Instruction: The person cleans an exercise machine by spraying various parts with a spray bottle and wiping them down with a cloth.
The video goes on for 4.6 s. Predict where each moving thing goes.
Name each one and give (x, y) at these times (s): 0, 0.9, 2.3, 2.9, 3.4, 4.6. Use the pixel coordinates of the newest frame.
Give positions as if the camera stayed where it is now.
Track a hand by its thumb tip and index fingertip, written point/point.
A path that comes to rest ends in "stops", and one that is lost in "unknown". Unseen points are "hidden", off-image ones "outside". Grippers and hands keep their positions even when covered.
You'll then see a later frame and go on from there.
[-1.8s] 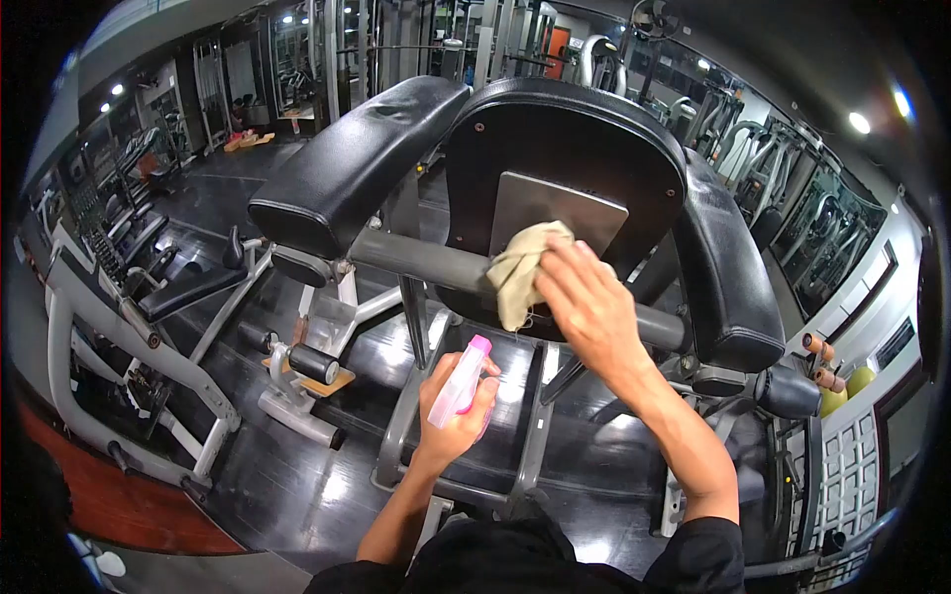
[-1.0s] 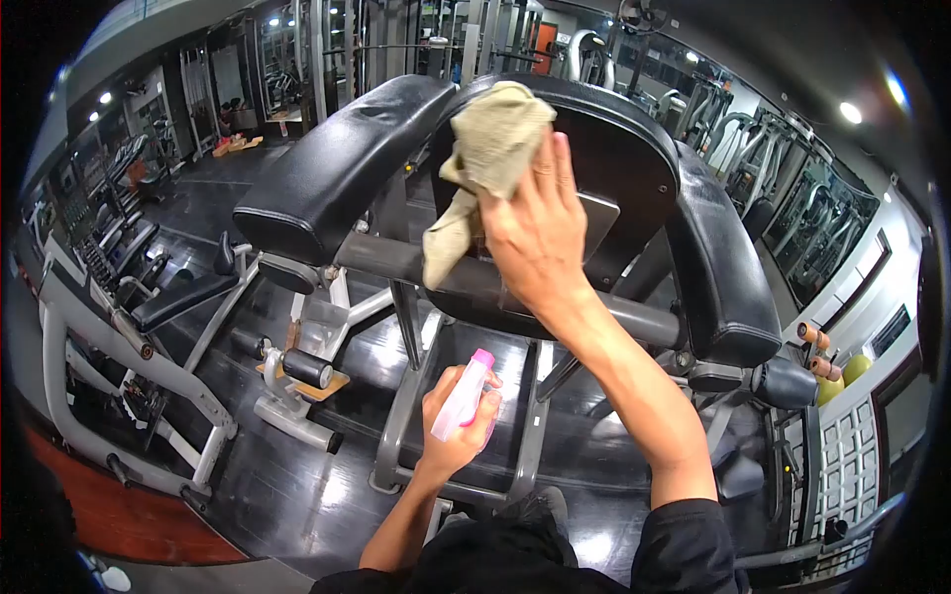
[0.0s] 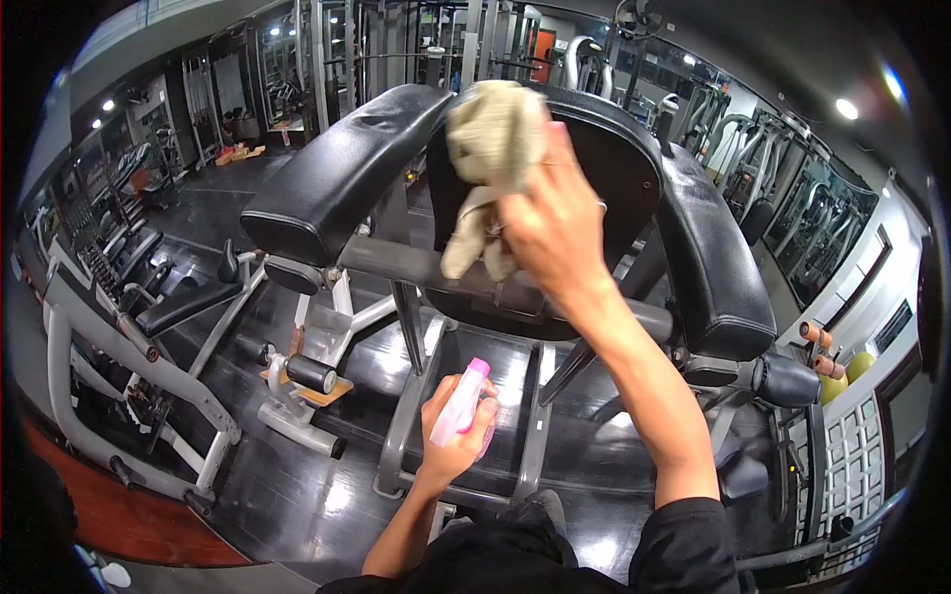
clear and pink spray bottle: (461, 404) (461, 407) (457, 411) (451, 419) (432, 418) (437, 426)
beige cleaning cloth: (490, 156) (645, 212) (469, 265) (504, 283) (385, 232) (466, 284)
left hand: (492, 401)/(487, 389) (492, 405)/(488, 396) (484, 405)/(481, 396) (477, 414)/(473, 406) (457, 409)/(454, 400) (466, 415)/(460, 410)
right hand: (508, 199)/(504, 171) (628, 227)/(640, 184) (456, 276)/(452, 260) (519, 261)/(511, 245) (396, 269)/(376, 239) (476, 332)/(464, 290)

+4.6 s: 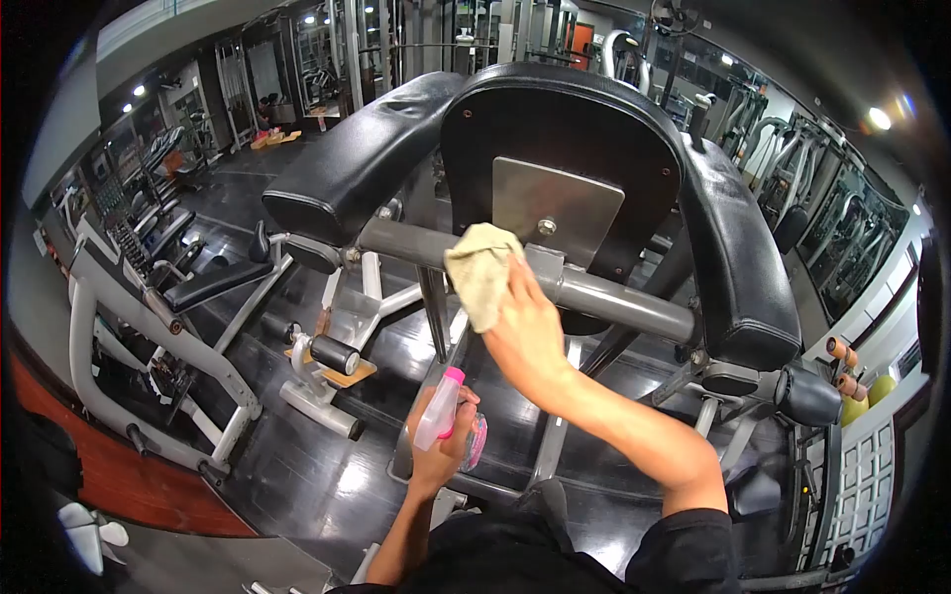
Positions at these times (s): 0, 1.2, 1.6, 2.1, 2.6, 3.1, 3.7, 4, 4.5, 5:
clear and pink spray bottle: (441, 411) (463, 409) (467, 407) (458, 404) (454, 405) (412, 407) (427, 417) (420, 418) (425, 418) (442, 417)
beige cleaning cloth: (481, 270) (654, 307) (647, 355) (555, 324) (615, 331) (407, 265) (418, 267) (455, 279) (585, 313) (655, 347)
left hand: (471, 402)/(466, 397) (489, 405)/(487, 397) (493, 404)/(492, 397) (485, 400)/(481, 394) (479, 401)/(477, 396) (439, 401)/(433, 393) (451, 411)/(448, 405) (444, 410)/(441, 403) (451, 412)/(447, 406) (465, 415)/(461, 406)
right hand: (488, 319)/(478, 276) (660, 282)/(664, 272) (629, 359)/(627, 337) (537, 342)/(544, 313) (606, 344)/(608, 309) (397, 278)/(376, 244) (423, 281)/(416, 254) (487, 313)/(475, 284) (587, 335)/(572, 302) (650, 369)/(648, 331)

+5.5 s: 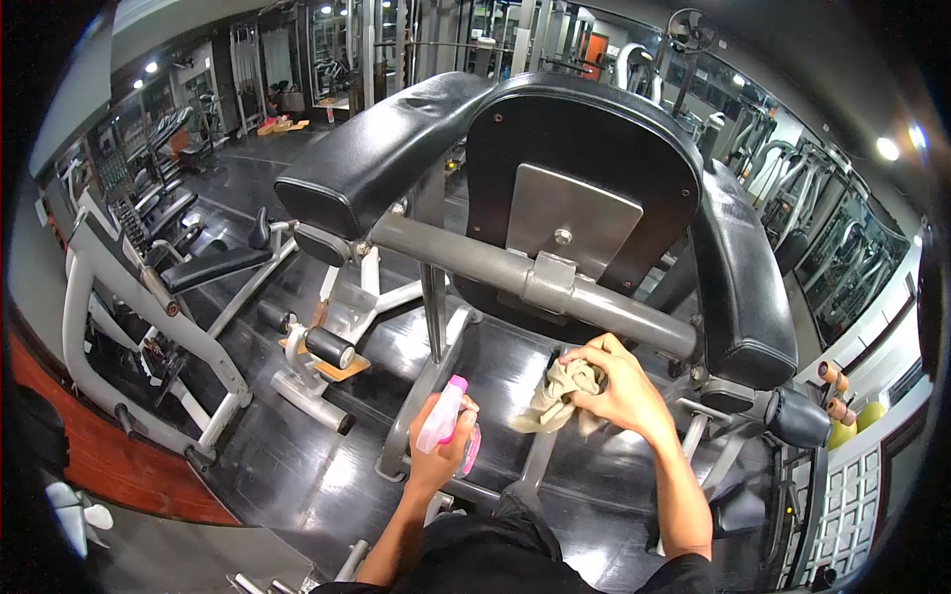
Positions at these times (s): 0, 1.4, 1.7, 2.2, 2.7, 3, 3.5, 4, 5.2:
clear and pink spray bottle: (444, 416) (452, 403) (443, 398) (446, 412) (434, 428) (436, 433) (424, 419) (418, 424) (400, 427)
beige cleaning cloth: (562, 395) (546, 353) (555, 344) (547, 343) (545, 342) (510, 358) (513, 324) (475, 314) (443, 298)
left hand: (470, 413)/(468, 405) (477, 395)/(472, 389) (470, 394)/(463, 388) (473, 410)/(469, 404) (461, 429)/(459, 421) (459, 432)/(459, 424) (451, 420)/(449, 413) (439, 425)/(439, 417) (424, 426)/(422, 418)
right hand: (575, 401)/(571, 361) (569, 345)/(570, 339) (580, 329)/(596, 320) (583, 330)/(600, 322) (560, 331)/(580, 322) (535, 352)/(537, 337) (537, 322)/(544, 319) (508, 301)/(524, 296) (484, 292)/(494, 283)

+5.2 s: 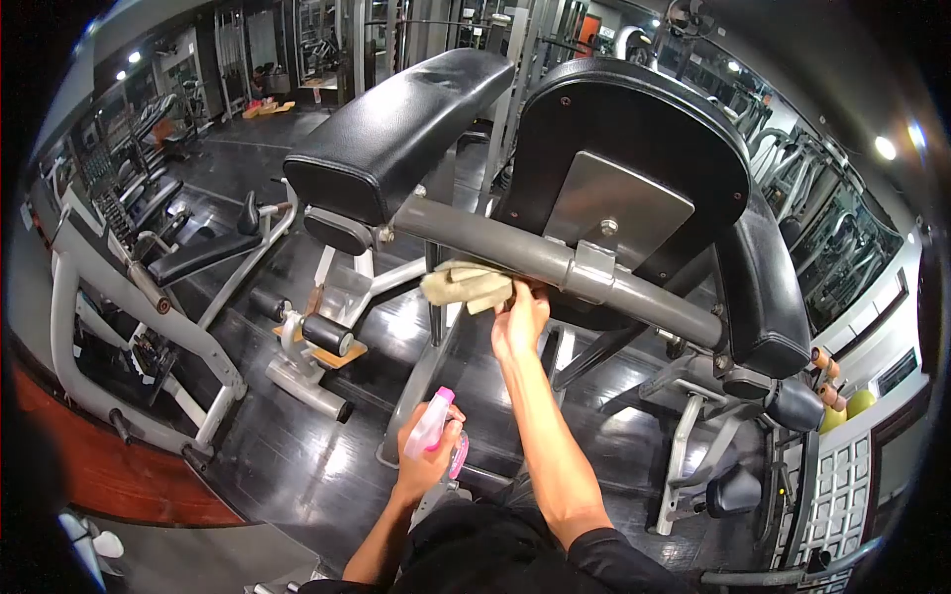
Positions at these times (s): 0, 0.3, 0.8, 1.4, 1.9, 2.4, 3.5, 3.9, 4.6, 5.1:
clear and pink spray bottle: (431, 426) (426, 427) (427, 432) (426, 435) (428, 436) (443, 432) (285, 353) (303, 370) (305, 405) (310, 399)
beige cleaning cloth: (467, 285) (471, 304) (442, 282) (433, 294) (540, 330) (620, 334) (476, 378) (368, 313) (286, 238) (380, 279)
left hand: (456, 423)/(455, 415) (450, 423)/(447, 416) (454, 427)/(451, 421) (452, 431)/(450, 424) (454, 433)/(453, 427) (465, 429)/(464, 424) (315, 334)/(310, 330) (332, 355)/(329, 345) (332, 393)/(324, 375) (333, 388)/(334, 379)
right hand: (510, 279)/(520, 269) (502, 295)/(508, 296) (484, 272)/(493, 263) (478, 281)/(480, 280) (572, 326)/(578, 321) (638, 334)/(650, 335) (499, 361)/(509, 340) (383, 297)/(369, 266) (293, 221)/(287, 209) (322, 210)/(304, 196)

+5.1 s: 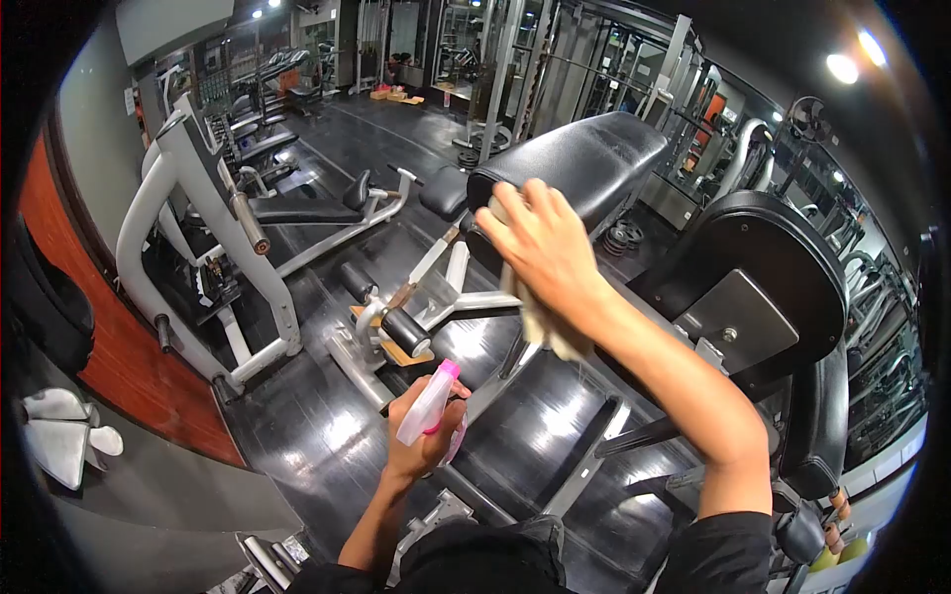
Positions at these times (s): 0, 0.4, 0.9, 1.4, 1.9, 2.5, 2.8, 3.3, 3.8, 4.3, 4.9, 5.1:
clear and pink spray bottle: (431, 404) (445, 417) (448, 426) (457, 429) (473, 426) (528, 486) (618, 544) (722, 520) (705, 527) (678, 511) (668, 502) (671, 507)
beige cleaning cloth: (542, 319) (464, 288) (495, 364) (482, 324) (562, 295) (549, 343) (694, 448) (738, 578) (769, 497) (802, 494) (774, 524) (747, 491)
left hand: (463, 402)/(459, 392) (480, 415)/(473, 405) (482, 423)/(475, 410) (490, 429)/(488, 417) (502, 427)/(503, 416) (564, 487)/(553, 473) (647, 552)/(650, 537) (734, 531)/(734, 523) (716, 535)/(718, 532) (693, 523)/(693, 518) (683, 512)/(685, 507) (687, 517)/(686, 515)
right hand: (505, 235)/(494, 216) (463, 262)/(458, 253) (465, 285)/(460, 270) (486, 286)/(488, 276) (570, 320)/(556, 306) (551, 330)/(537, 303) (703, 454)/(733, 430) (758, 581)/(768, 576) (771, 501)/(800, 488) (831, 496)/(847, 493) (804, 508)/(820, 504) (764, 490)/(784, 478)

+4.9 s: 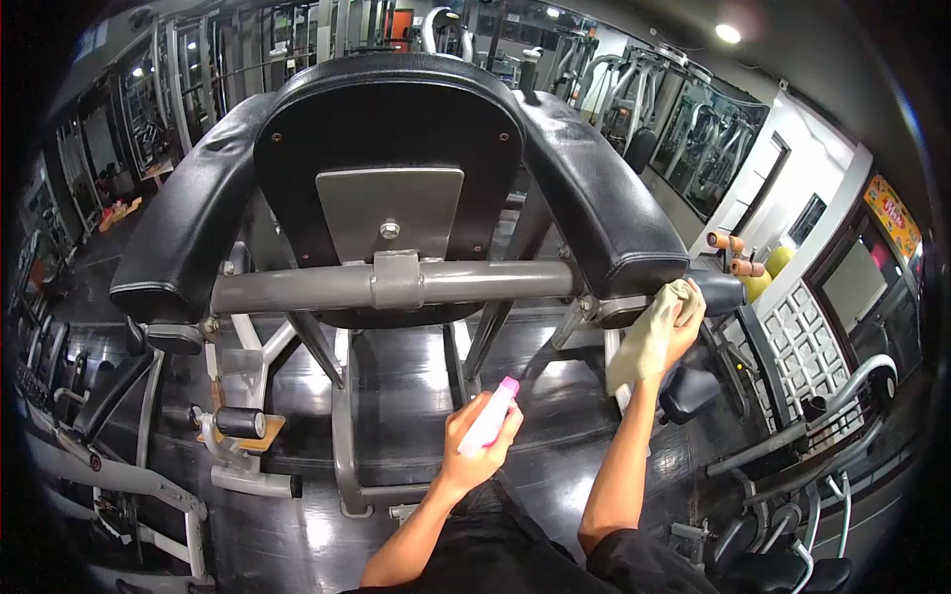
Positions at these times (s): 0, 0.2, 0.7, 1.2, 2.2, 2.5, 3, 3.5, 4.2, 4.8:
clear and pink spray bottle: (489, 417) (495, 421) (494, 427) (484, 427) (484, 426) (499, 421) (489, 417) (489, 436) (482, 435) (510, 423)
beige cleaning cloth: (649, 336) (576, 340) (610, 332) (638, 340) (603, 306) (642, 260) (668, 284) (633, 289) (637, 305) (620, 346)
left hand: (514, 414)/(513, 407) (523, 416)/(519, 415) (523, 423)/(520, 420) (514, 421)/(512, 418) (512, 423)/(510, 416) (529, 417)/(527, 415) (518, 412)/(515, 407) (521, 433)/(516, 422) (513, 429)/(509, 420) (539, 418)/(537, 412)
right hand: (671, 300)/(687, 284) (598, 323)/(608, 299) (644, 310)/(660, 290) (643, 303)/(671, 295) (623, 284)/(649, 274) (659, 218)/(693, 201) (676, 244)/(710, 240) (659, 279)/(685, 267) (651, 288)/(679, 279) (654, 321)/(677, 313)

